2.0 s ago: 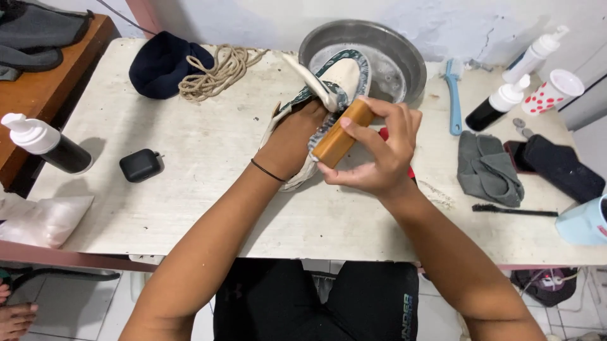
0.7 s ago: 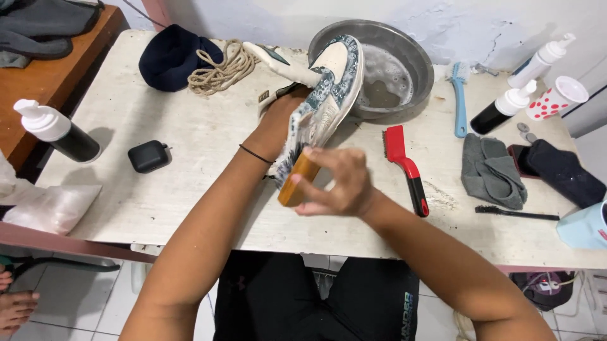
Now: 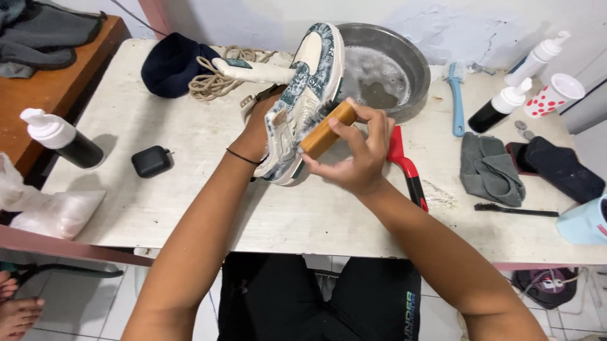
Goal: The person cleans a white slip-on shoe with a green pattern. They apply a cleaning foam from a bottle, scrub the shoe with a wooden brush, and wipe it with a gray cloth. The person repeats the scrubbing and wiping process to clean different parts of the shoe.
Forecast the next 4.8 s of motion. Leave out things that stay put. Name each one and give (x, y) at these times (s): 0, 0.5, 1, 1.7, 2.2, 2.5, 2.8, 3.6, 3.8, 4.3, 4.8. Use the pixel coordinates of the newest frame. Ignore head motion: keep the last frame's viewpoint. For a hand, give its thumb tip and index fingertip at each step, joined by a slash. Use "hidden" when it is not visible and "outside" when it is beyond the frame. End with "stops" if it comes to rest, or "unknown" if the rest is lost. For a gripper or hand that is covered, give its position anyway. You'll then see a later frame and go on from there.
white shoe with green pattern: (302, 102) (320, 113) (290, 96) (300, 102) (321, 119) (336, 126) (339, 130) (347, 135) (346, 135) (347, 134) (330, 124)
wooden scrub brush: (327, 130) (318, 166) (295, 183) (320, 153) (364, 119) (405, 89) (417, 82) (400, 111) (417, 92) (426, 80) (392, 108)
left hand: (314, 113)/(313, 97) (325, 137)/(322, 113) (309, 107)/(310, 93) (331, 127)/(330, 93) (327, 152)/(337, 126) (316, 148)/(344, 120) (326, 152)/(351, 123) (339, 164)/(358, 131) (337, 167)/(353, 132) (339, 167)/(346, 127) (333, 166)/(335, 125)
right hand: (303, 154)/(327, 124) (303, 171)/(321, 143) (285, 203)/(286, 188) (303, 186)/(316, 153) (334, 150)/(369, 114) (367, 120)/(408, 86) (385, 108)/(424, 70) (386, 124)/(416, 89) (389, 106)/(423, 86) (406, 99)/(438, 69) (373, 127)/(398, 101)

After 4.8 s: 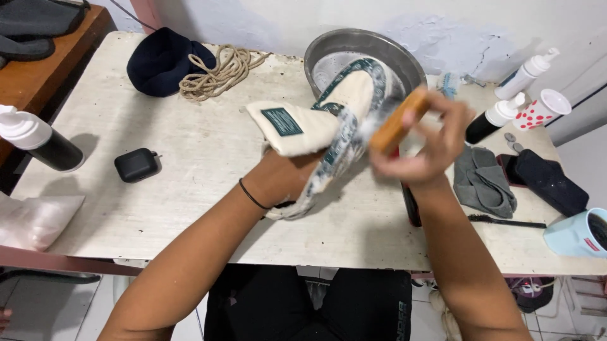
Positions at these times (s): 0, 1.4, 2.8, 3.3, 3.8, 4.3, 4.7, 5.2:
white shoe with green pattern: (330, 133) (330, 130) (316, 128) (337, 140) (344, 143) (328, 134) (310, 129) (298, 124)
wooden scrub brush: (397, 121) (363, 143) (357, 129) (413, 97) (416, 104) (362, 144) (343, 138) (328, 149)
left hand: (332, 176)/(335, 134) (328, 150)/(333, 143) (325, 144)/(326, 137) (331, 168)/(335, 161) (355, 185)/(346, 164) (339, 146)/(335, 146) (316, 134)/(314, 131) (304, 125)/(302, 125)
right hand: (376, 139)/(406, 115) (338, 183)/(359, 141) (331, 163)/(356, 130) (386, 122)/(417, 97) (391, 133)/(421, 103) (340, 171)/(362, 142) (322, 175)/(343, 145) (307, 188)/(321, 157)

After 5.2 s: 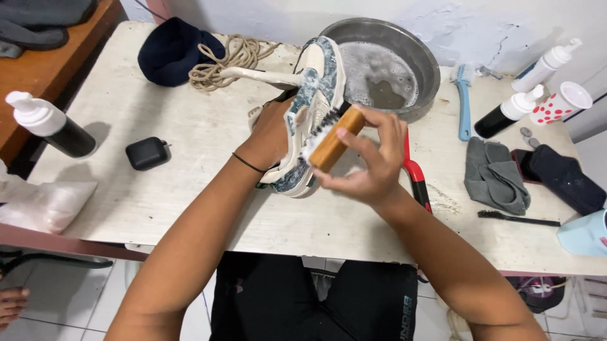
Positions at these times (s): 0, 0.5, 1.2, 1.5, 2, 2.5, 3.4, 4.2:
white shoe with green pattern: (305, 114) (313, 114) (304, 117) (291, 101) (296, 100) (309, 103) (324, 109) (323, 111)
wooden scrub brush: (335, 138) (334, 143) (308, 183) (450, 107) (440, 147) stops
gray cloth: (495, 176) (495, 176) (495, 176) (495, 176) (495, 176) (524, 165) (465, 24) (457, 200)
left hand: (312, 115)/(310, 115) (319, 120)/(321, 115) (307, 118)/(303, 114) (303, 117)/(298, 110) (306, 113)/(308, 91) (316, 105)/(321, 76) (308, 126)/(318, 101) (310, 129)/(323, 102)
right hand: (313, 178)/(328, 146) (314, 189)/(321, 161) (303, 205)/(305, 178) (416, 137)/(458, 106) (431, 167)/(457, 148) (538, 167)/(543, 167) (489, 12)/(484, 3) (509, 147)/(472, 139)

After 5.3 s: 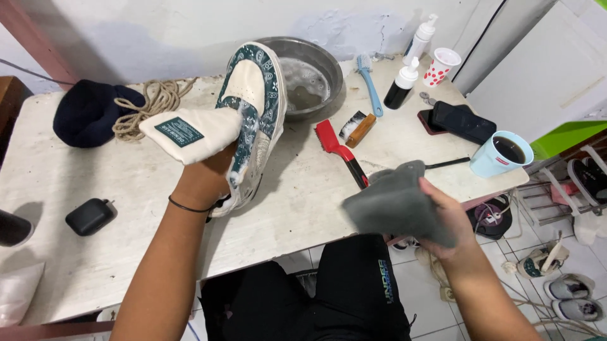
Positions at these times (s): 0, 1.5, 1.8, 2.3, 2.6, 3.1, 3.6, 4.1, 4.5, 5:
gray cloth: (394, 207) (370, 184) (371, 189) (370, 298) (374, 234) (377, 180) (386, 145) (359, 193) (365, 219) (395, 167)
red and black brush: (343, 152) (343, 152) (343, 152) (343, 152) (343, 152) (343, 152) (343, 152) (343, 152) (329, 173) (340, 156)
left hand: (245, 149)/(248, 120) (245, 151)/(247, 118) (239, 152)/(243, 119) (243, 156)/(244, 119) (243, 158)/(244, 119) (238, 159)/(239, 124) (238, 154)/(238, 119) (245, 151)/(242, 116) stops
right hand: (421, 180)/(396, 177) (428, 157)/(420, 144) (419, 192)/(415, 185) (423, 259)/(417, 263) (396, 158)/(389, 148) (404, 130)/(399, 117) (448, 125)/(448, 87) (357, 248)/(352, 201) (374, 225)/(354, 215) (393, 176)/(387, 166)

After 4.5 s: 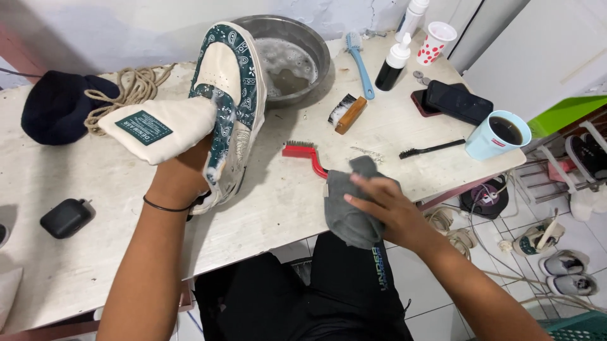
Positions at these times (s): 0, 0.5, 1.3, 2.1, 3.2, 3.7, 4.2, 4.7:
white shoe with green pattern: (224, 116) (221, 117) (226, 124) (230, 152) (178, 111) (173, 113) (180, 125) (187, 147)
gray cloth: (356, 207) (385, 151) (362, 147) (224, 62) (214, 220) (262, 215) (275, 159) (254, 198)
red and black brush: (314, 161) (334, 146) stops
thin black brush: (432, 149) (447, 142) (440, 147) stops
left hand: (228, 142)/(222, 106) (229, 141)/(222, 105) (230, 145)/(221, 111) (222, 142)/(210, 113) (198, 119)/(178, 100) (189, 111)/(177, 99) (196, 120)/(182, 114) (187, 152)/(184, 137)
right hand: (365, 213)/(344, 203) (384, 161)/(378, 150) (378, 147)/(367, 140) (231, 85)/(213, 64) (232, 232)/(220, 202) (283, 247)/(255, 213) (255, 167)/(255, 162) (261, 186)/(263, 185)

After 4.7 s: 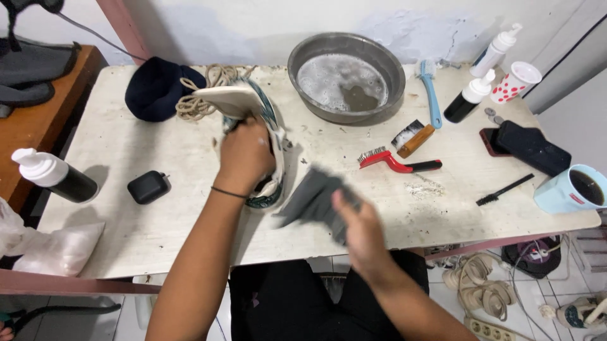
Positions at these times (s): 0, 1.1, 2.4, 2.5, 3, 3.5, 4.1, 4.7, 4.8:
white shoe with green pattern: (261, 142) (262, 116) (260, 157) (258, 159) (264, 163) (283, 164) (288, 160) (298, 160) (299, 163)
gray cloth: (318, 202) (262, 164) (280, 138) (265, 160) (319, 155) (351, 189) (363, 193) (310, 178) (309, 195)
left hand: (260, 147)/(260, 132) (274, 139)/(278, 123) (288, 210)/(258, 172) (284, 211)/(259, 176) (284, 213)/(263, 190) (281, 218)/(267, 200) (291, 223)/(281, 197) (321, 251)/(316, 192) (293, 195)/(320, 192)
right hand: (328, 192)/(327, 191) (278, 194)/(242, 171) (290, 151)/(279, 128) (284, 176)/(265, 154) (320, 167)/(325, 141) (359, 201)/(352, 183) (378, 195)/(373, 183) (315, 195)/(320, 147) (311, 214)/(320, 162)

